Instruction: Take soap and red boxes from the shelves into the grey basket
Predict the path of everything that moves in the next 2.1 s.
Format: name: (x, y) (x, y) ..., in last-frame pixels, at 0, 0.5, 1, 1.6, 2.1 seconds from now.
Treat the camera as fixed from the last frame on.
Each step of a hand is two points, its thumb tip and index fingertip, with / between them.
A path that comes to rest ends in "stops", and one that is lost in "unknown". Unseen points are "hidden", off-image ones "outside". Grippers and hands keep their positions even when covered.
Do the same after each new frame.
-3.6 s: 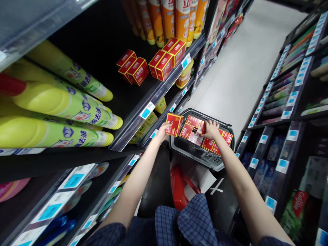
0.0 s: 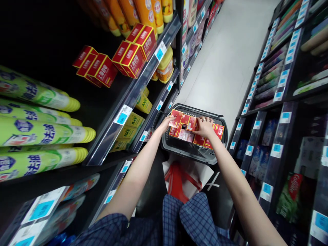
red soap box with yellow edges: (176, 119) (176, 119) (172, 121) (177, 172) outside
left hand: (177, 118)/(177, 117) (176, 118)/(177, 118) (173, 120)/(174, 120) (172, 178)/(171, 156) unknown
right hand: (191, 131)/(197, 118) (192, 131)/(197, 118) (191, 131)/(196, 117) (177, 205)/(191, 170) outside

